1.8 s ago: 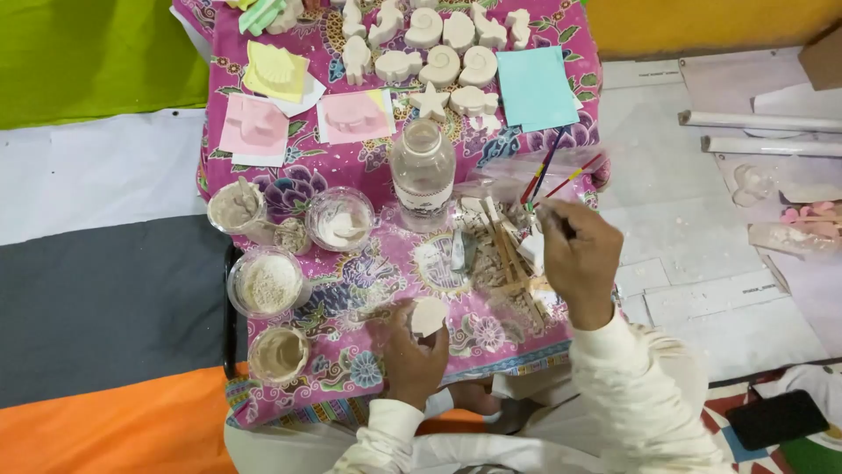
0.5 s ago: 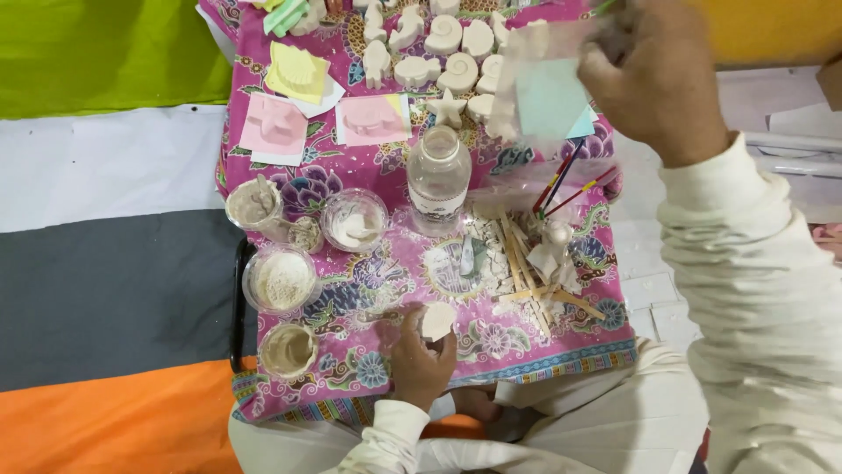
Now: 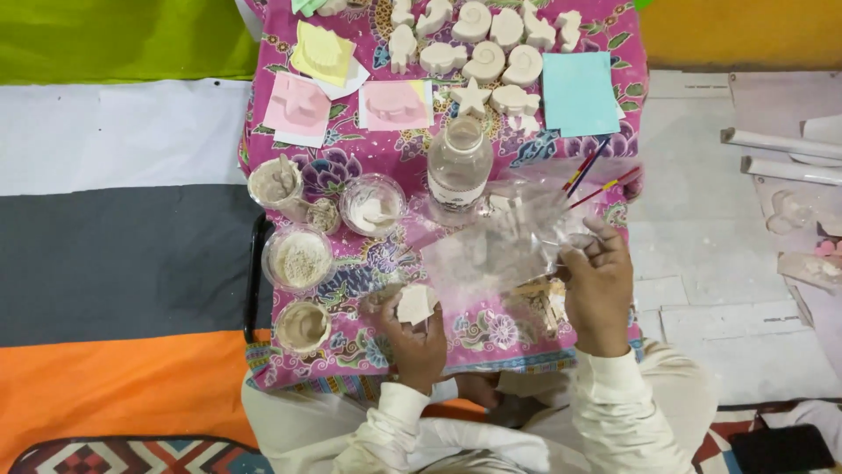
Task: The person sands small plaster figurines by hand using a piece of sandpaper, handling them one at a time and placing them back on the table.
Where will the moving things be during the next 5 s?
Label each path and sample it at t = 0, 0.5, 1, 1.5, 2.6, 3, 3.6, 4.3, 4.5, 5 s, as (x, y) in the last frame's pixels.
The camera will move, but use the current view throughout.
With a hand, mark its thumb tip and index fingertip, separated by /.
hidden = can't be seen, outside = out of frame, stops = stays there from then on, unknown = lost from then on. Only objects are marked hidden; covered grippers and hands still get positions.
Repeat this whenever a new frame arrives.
white plaster scallop shell: (416, 303) (431, 304) (516, 320) (532, 329) (526, 303) (505, 303) (506, 384) (498, 279) (516, 273) (492, 241)
small clear plastic bag: (507, 244) (484, 270) (481, 278) (488, 274) (495, 266) (454, 280) (468, 272) stops
left hand: (439, 314)/(403, 294) (458, 310)/(418, 285) (452, 278)/(448, 254) (456, 259)/(460, 260) (473, 271)/(465, 236) (466, 303)/(476, 347) (470, 278)/(470, 301) (461, 245)/(468, 259) (460, 254)/(457, 262) (475, 272)/(468, 262)
right hand: (570, 252)/(587, 221) (513, 302)/(527, 278) (516, 328)/(516, 325) (534, 341)/(532, 332) (524, 313)/(523, 303) (506, 318)/(508, 309) (505, 379)/(508, 363) (495, 296)/(499, 278) (513, 287)/(516, 268) (488, 260)/(493, 239)

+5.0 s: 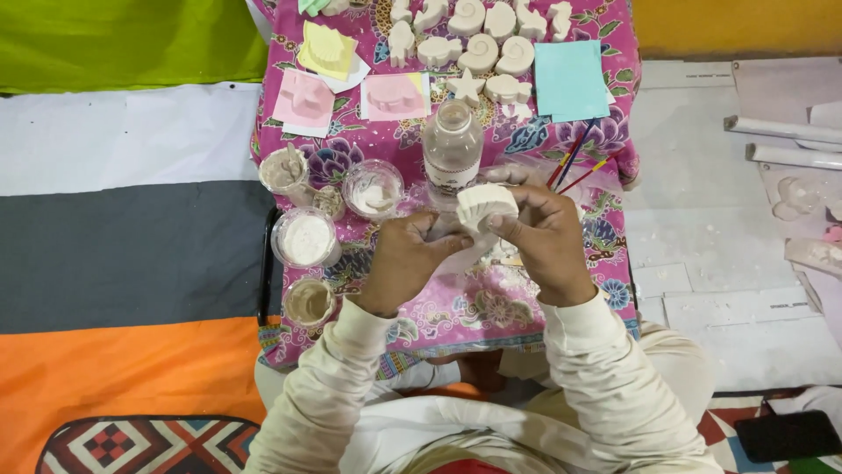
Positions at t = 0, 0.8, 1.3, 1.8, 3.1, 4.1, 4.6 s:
white plaster scallop shell: (485, 207) (483, 205) (481, 205) (478, 220) (476, 226) (460, 229) (458, 239)
small clear plastic bag: (463, 242) (464, 247) (458, 250) (456, 255) (462, 270) (468, 257) (469, 264)
left hand: (471, 238)/(465, 230) (470, 253)/(459, 217) (456, 231)/(437, 199) (447, 226)/(423, 204) (471, 260)/(450, 209) (461, 248)/(453, 202) (465, 251)/(456, 215)
right hand: (482, 225)/(487, 206) (478, 207)/(485, 204) (477, 216)/(484, 208) (473, 235)/(482, 223) (481, 232)/(490, 202) (489, 237)/(488, 231) (488, 240)/(487, 236)

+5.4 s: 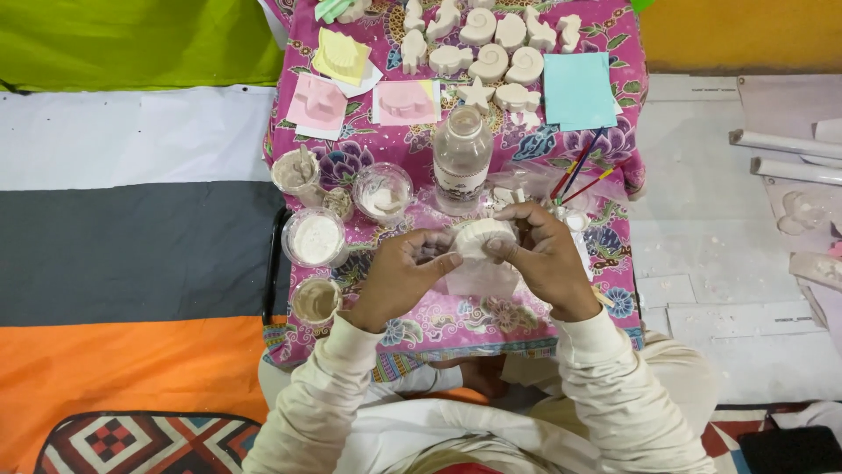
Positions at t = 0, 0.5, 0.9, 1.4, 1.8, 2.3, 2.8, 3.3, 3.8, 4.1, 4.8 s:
white plaster scallop shell: (483, 238) (488, 241) (482, 240) (485, 237) (469, 230) (470, 214) (471, 204) (484, 222) (494, 237) (478, 231) (483, 234)
small clear plastic bag: (478, 267) (478, 260) (473, 256) (475, 258) (465, 248) (470, 227) (475, 216) (496, 233) (489, 229) (473, 215) (487, 181)
left hand: (461, 260)/(454, 240) (456, 246)/(457, 243) (445, 232)/(453, 233) (484, 252)/(461, 212) (468, 243)/(442, 203) (468, 230)/(444, 192) (476, 226)/(448, 180) (479, 229)/(482, 203) (474, 232)/(482, 221) (470, 233)/(422, 164) (479, 220)/(466, 218)
right hand: (490, 243)/(495, 219) (492, 251)/(502, 228) (486, 249)/(496, 229) (483, 248)/(490, 223) (504, 231)/(504, 214) (499, 211)/(500, 220) (499, 200)/(500, 209) (512, 202)/(513, 212) (513, 204)/(510, 215) (520, 194)/(518, 205) (520, 207)/(528, 179)

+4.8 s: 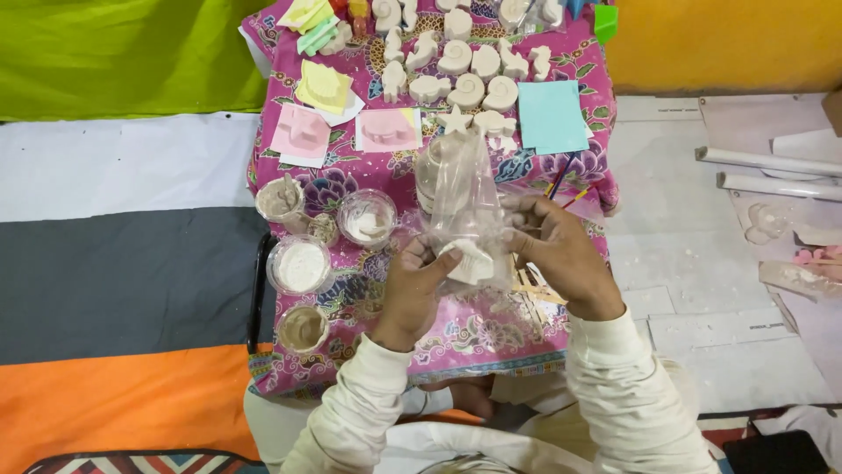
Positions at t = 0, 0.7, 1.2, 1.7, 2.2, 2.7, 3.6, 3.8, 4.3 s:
white plaster scallop shell: (466, 261) (461, 270) (463, 266) (465, 271) (460, 282) (470, 283) (486, 270) (478, 276) (485, 281)
small clear plastic bag: (467, 211) (437, 238) (432, 229) (434, 233) (427, 257) (451, 252) (483, 217) (483, 221) (464, 237)
left hand: (461, 247)/(449, 246) (484, 284)/(470, 267) (457, 254)/(454, 242) (468, 265)/(461, 247) (465, 281)/(455, 267) (484, 282)/(453, 252) (481, 280)/(466, 253) (472, 274)/(461, 251) (460, 255)/(472, 258)
right hand: (499, 235)/(506, 207) (493, 265)/(497, 265) (500, 270)/(506, 270) (485, 286)/(498, 273) (495, 288)/(496, 284) (472, 297)/(489, 283) (507, 287)/(509, 279) (492, 298)/(496, 279) (514, 290)/(512, 293)

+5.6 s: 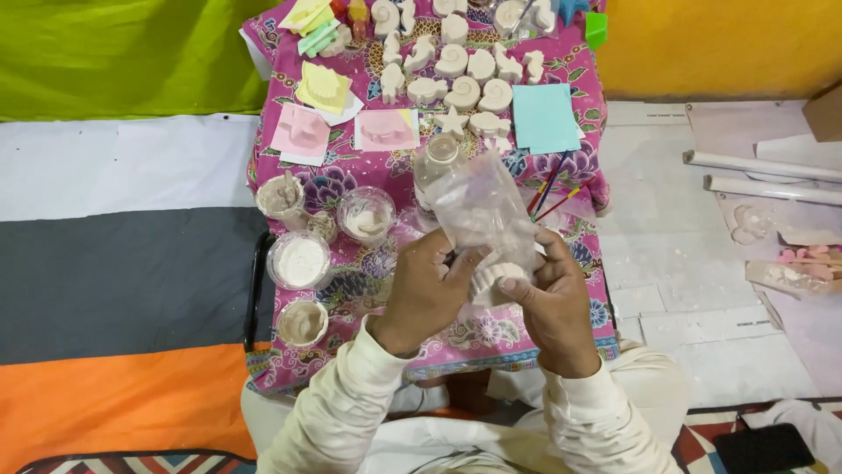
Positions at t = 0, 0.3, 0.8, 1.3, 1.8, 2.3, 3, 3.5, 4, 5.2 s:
white plaster scallop shell: (499, 282) (495, 281) (504, 274) (486, 257) (502, 263) (490, 264) (498, 263) (485, 273) (500, 289) (466, 285)
small clear plastic bag: (484, 221) (527, 231) (530, 224) (483, 197) (469, 234) (463, 217) (502, 234) (487, 242) (511, 251) (514, 260)
left hand: (491, 238)/(476, 270) (503, 245)/(496, 236) (519, 291)/(506, 243) (498, 259)/(479, 230) (476, 245)/(484, 235) (466, 209)/(463, 213) (494, 221)/(492, 256) (489, 252)/(498, 219) (502, 304)/(473, 246) (459, 302)/(430, 243)
right hand: (501, 279)/(525, 227) (499, 271)/(513, 251) (560, 209)/(557, 210) (515, 275)/(526, 218) (521, 267)/(537, 207) (528, 276)/(540, 218) (525, 228)/(532, 225) (530, 221)/(542, 214) (558, 231)/(564, 214) (618, 214)/(603, 205)

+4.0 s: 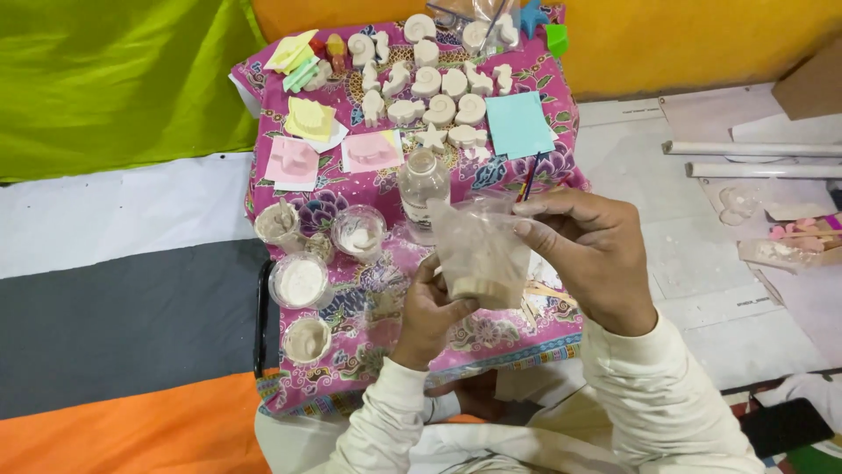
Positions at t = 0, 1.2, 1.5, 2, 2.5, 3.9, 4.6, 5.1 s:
white plaster scallop shell: (479, 290) (448, 290) (446, 289) (443, 292) (432, 286) (438, 303) (433, 303) (439, 284)
small clear plastic bag: (480, 252) (486, 261) (487, 262) (483, 266) (485, 272) (458, 258) (453, 254) (436, 231)
left hand: (481, 304)/(451, 251) (442, 306)/(412, 253) (439, 306)/(408, 255) (436, 307)/(404, 254) (429, 301)/(388, 256) (438, 315)/(420, 278) (426, 315)/(408, 273) (437, 300)/(410, 255)
right hand: (514, 228)/(517, 211) (572, 208)/(557, 201) (559, 241)/(541, 234) (549, 261)/(526, 245) (527, 272)/(511, 225) (498, 230)/(479, 236) (507, 243)/(497, 238) (481, 245)/(483, 138)

